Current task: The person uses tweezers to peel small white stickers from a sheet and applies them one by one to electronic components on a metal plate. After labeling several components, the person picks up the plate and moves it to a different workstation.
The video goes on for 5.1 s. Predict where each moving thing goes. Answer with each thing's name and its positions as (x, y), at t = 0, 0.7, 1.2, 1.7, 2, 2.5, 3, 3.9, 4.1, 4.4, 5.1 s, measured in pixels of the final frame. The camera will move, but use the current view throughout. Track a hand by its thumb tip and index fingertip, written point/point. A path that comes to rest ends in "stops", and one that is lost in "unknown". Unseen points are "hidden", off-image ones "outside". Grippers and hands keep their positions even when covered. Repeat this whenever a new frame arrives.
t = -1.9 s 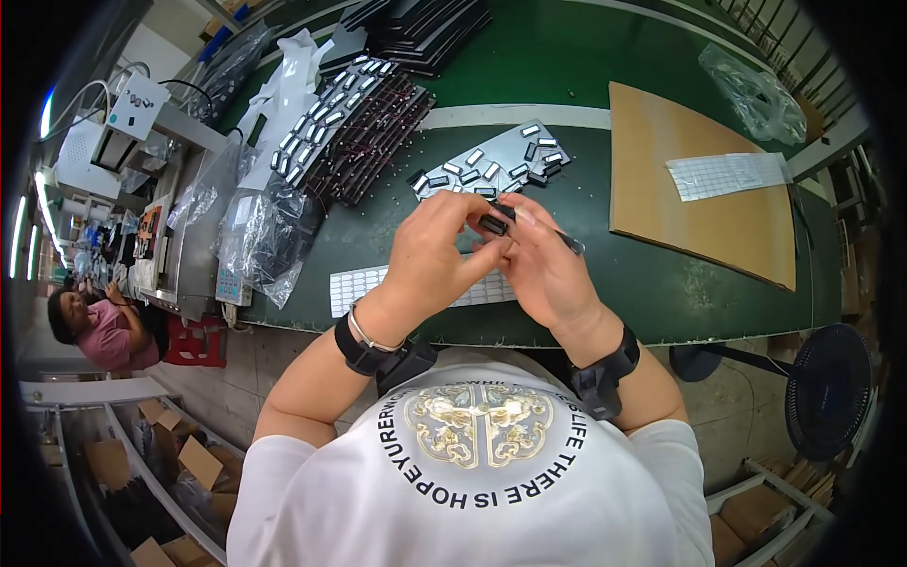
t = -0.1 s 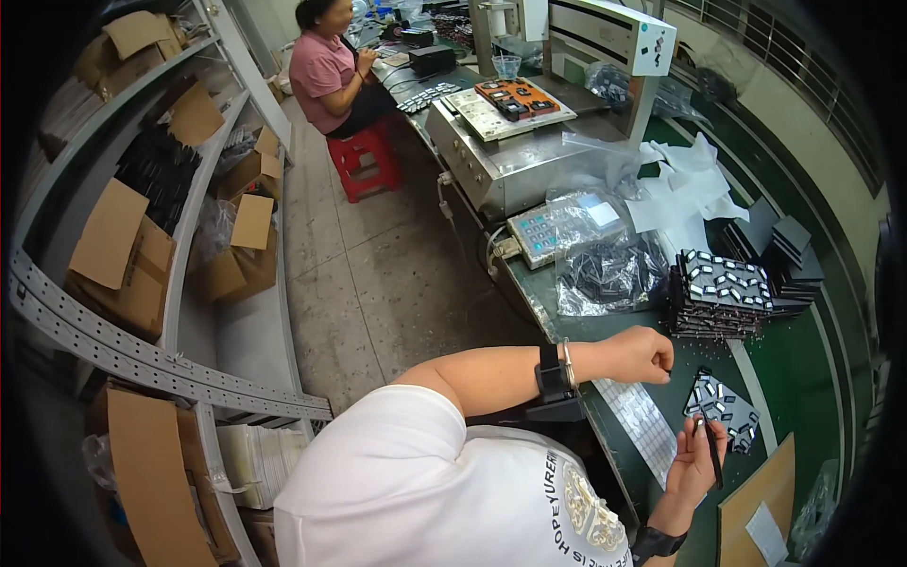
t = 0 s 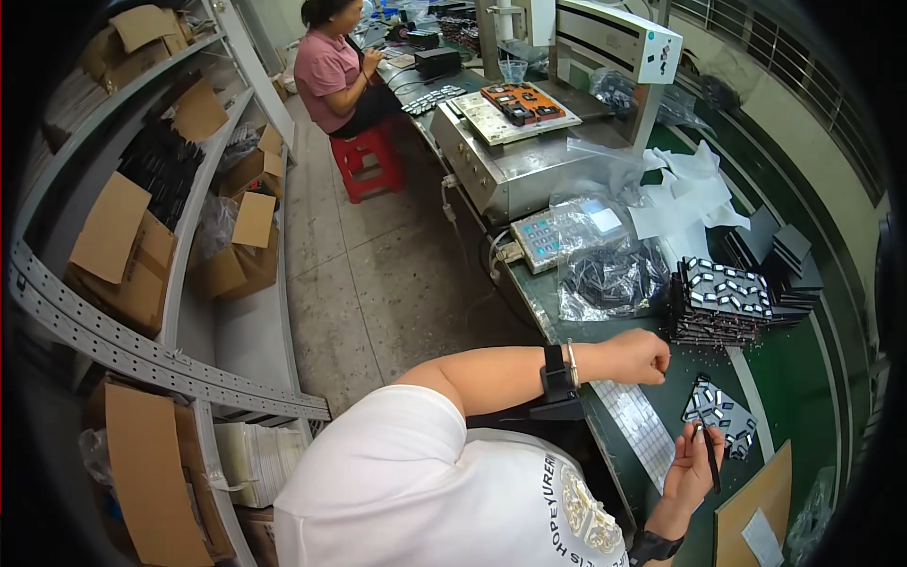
black tweezers: (710, 456) (724, 473) (706, 477) (697, 491) (708, 513) (739, 520) (735, 525) (719, 517) (712, 510) (727, 514) (724, 512)
small black rectangular component: (696, 424) (715, 440) (705, 440) (705, 454) (723, 425) (725, 406) (721, 413) (733, 413) stops
small black rectangular component: hidden hidden hidden hidden hidden hidden hidden (720, 465) (718, 480) (723, 482) (714, 482)
left hand: (657, 382)/(657, 372) (685, 422)/(684, 424) (693, 425)/(688, 426) (701, 452)/(698, 447) (725, 424)/(723, 418) (724, 405)/(719, 401) (721, 410)/(718, 405) (765, 434)/(738, 458) (763, 446)/(736, 468) (754, 460)/(740, 466) (706, 482)/(718, 477)
right hand: (700, 436)/(710, 427) (720, 448)/(730, 444) (700, 450)/(712, 443) (692, 463)/(706, 454) (707, 487)/(721, 478) (739, 500)/(748, 493) (734, 505)/(748, 498) (712, 494)/(732, 490) (706, 490)/(729, 486) (719, 491)/(736, 487) (719, 490)/(731, 483)

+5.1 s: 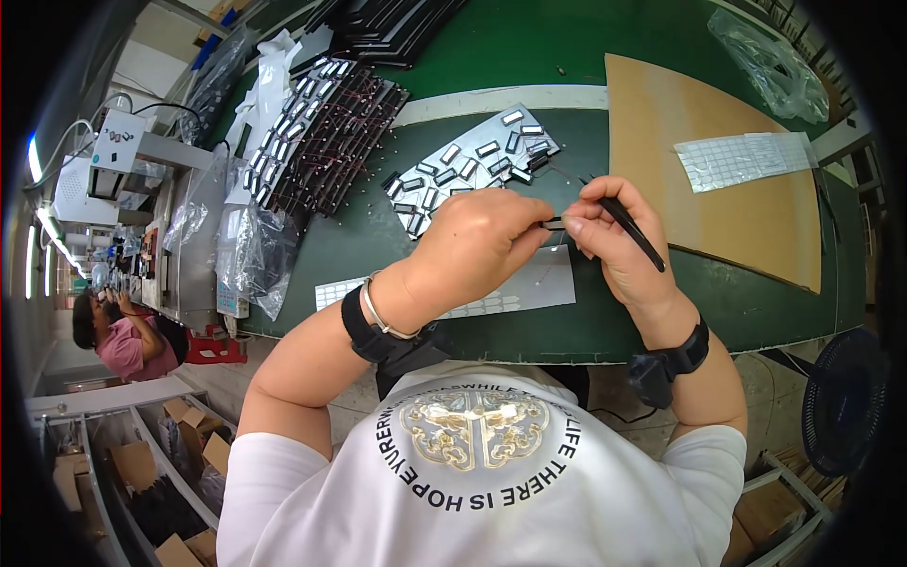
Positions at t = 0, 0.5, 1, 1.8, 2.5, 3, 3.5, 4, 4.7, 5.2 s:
black tweezers: (625, 224) (617, 228) (629, 221) (647, 210) (675, 200) (681, 188) (643, 136) stops
small black rectangular component: (553, 224) (547, 229) (462, 157) (459, 153) (455, 149) (455, 149) (455, 149) (455, 149) (455, 149) hidden
small black rectangular component: (391, 181) (391, 181) (391, 181) (391, 181) (391, 181) (403, 173) (395, 166) (465, 139) (474, 138) (474, 138)
left hand: (540, 238)/(546, 216) (533, 240)/(539, 223) (482, 163)/(477, 149) (471, 137)/(470, 126) (377, 193)/(381, 177) (404, 181)/(412, 161) (393, 176)/(398, 166) (455, 128)/(463, 126) (461, 128)/(470, 113) (477, 144)/(473, 101)
right hand: (574, 220)/(584, 191) (567, 226)/(576, 196) (586, 202)/(586, 188) (613, 189)/(608, 184) (657, 164)/(651, 146) (663, 151)/(659, 142) (617, 102)/(609, 96) (609, 110)/(602, 107) stops

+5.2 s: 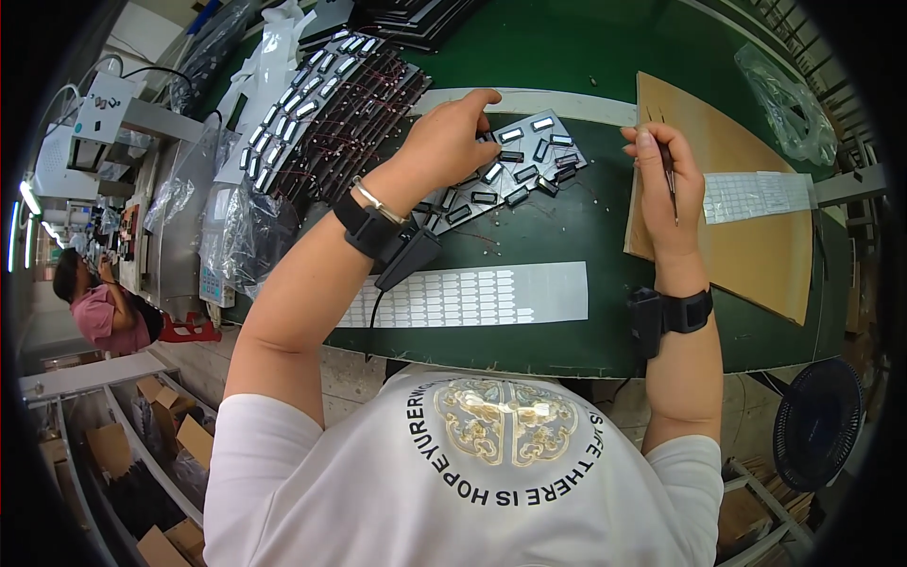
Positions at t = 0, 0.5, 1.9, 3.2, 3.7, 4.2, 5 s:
left hand: (493, 149)/(493, 102) (488, 152)/(489, 100) (483, 148)/(492, 108) (537, 181)/(547, 175) (541, 183)/(538, 172) (531, 179)/(527, 168) (563, 180)/(564, 176)
right hand: (642, 137)/(636, 132) (636, 140)/(631, 134) (629, 144)/(628, 136) stops

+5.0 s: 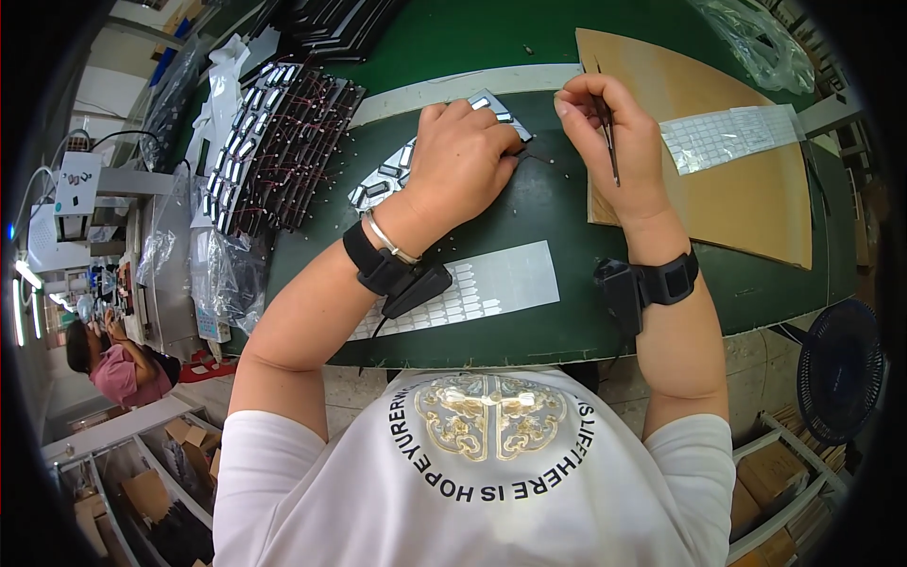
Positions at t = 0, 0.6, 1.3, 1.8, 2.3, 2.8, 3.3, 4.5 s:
black tweezers: (607, 128) (607, 127) (613, 130) (650, 112) (657, 267) (653, 346) (621, 337) (595, 333)
metal plate with components: (441, 156) (441, 156) (441, 156) (441, 156) (441, 156) (438, 164) (410, 209) (410, 209)
left hand: (510, 159)/(510, 154) (502, 146)/(500, 143) (433, 179)/(435, 165) (403, 340)/(400, 304) (379, 245)/(351, 178) (398, 226)/(387, 143) (415, 249)/(416, 213) (437, 350)/(444, 325)
right hand: (564, 106)/(568, 93) (566, 102)/(572, 90) (573, 102)/(574, 93) (618, 70)/(598, 62) (629, 224)/(613, 208) (636, 312)/(632, 293) (601, 308)/(604, 282) (574, 314)/(573, 280)

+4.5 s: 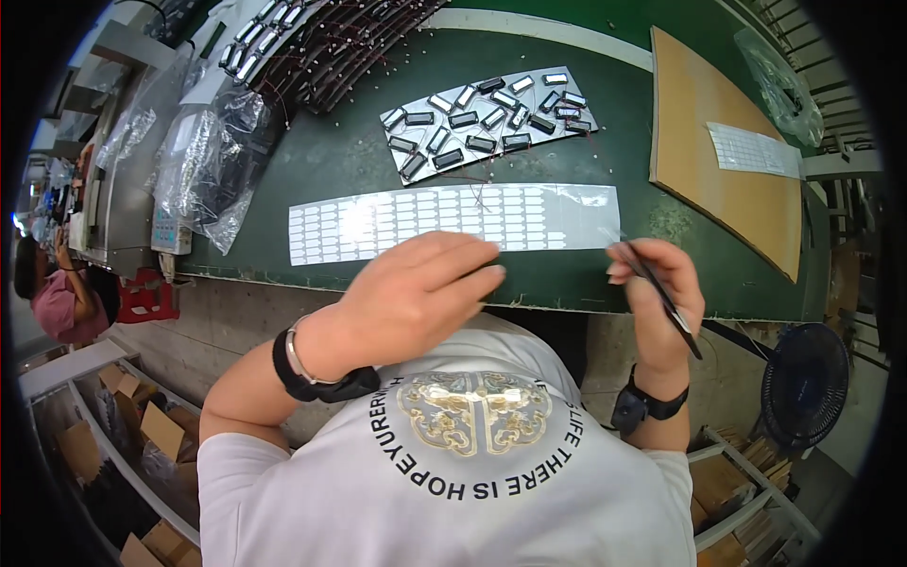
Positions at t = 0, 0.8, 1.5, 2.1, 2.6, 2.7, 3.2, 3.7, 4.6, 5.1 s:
black tweezers: (660, 295) (602, 235) (607, 230) (605, 228) (604, 232) (602, 237) (651, 209) (601, 186) (582, 184) (579, 185)
small white sticker: hidden hidden hidden hidden (515, 211) (517, 213) (565, 174) (510, 155) (493, 155) hidden
left hand: (471, 296)/(496, 263) (484, 307)/(512, 253) (487, 312)/(515, 257) (485, 312)/(514, 261) unknown
right hand: (643, 273)/(644, 239) (554, 225)/(565, 215) (558, 220)/(566, 217) (560, 218)/(567, 214) (559, 222)/(565, 220) (561, 230)/(566, 225) (630, 194)/(625, 188) (564, 165)/(562, 165) (538, 163)/(542, 164) (533, 170)/(538, 165)

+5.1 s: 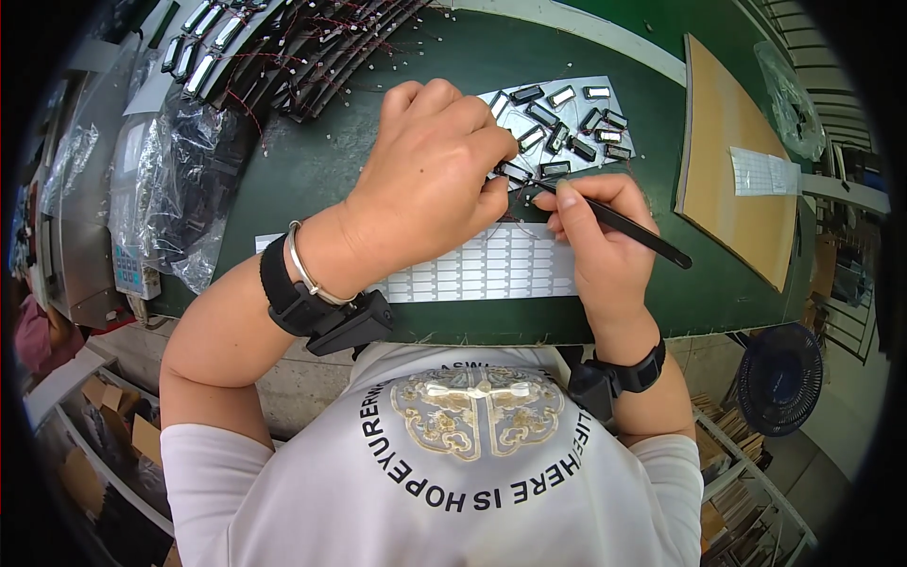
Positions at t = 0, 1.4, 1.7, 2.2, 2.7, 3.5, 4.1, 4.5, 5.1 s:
black tweezers: (612, 220) (650, 277) (630, 305) (635, 274) (625, 274) (630, 264) (632, 260) (629, 270) (629, 193)
white sticker sheet: (439, 264) (439, 264) (450, 295) (450, 262) (443, 268) stops
small white sticker: hidden hidden hidden hidden hidden (539, 242) (539, 242) (539, 245) (511, 198)
left hand: (489, 176)/(501, 156) (490, 283)/(519, 267) (485, 313)/(509, 281) (479, 334)/(521, 288) (494, 325)/(524, 277) (492, 331)/(523, 282) (491, 332)/(522, 285) (488, 332)/(525, 284) (461, 230)/(465, 204)
right hand: (563, 196)/(569, 191) (616, 261)/(621, 256) (587, 292)/(598, 281) (589, 258)/(597, 249) (579, 260)/(588, 252) (582, 253)/(587, 246) (583, 252)/(590, 247) (584, 263)/(592, 257) (584, 186)/(584, 186)

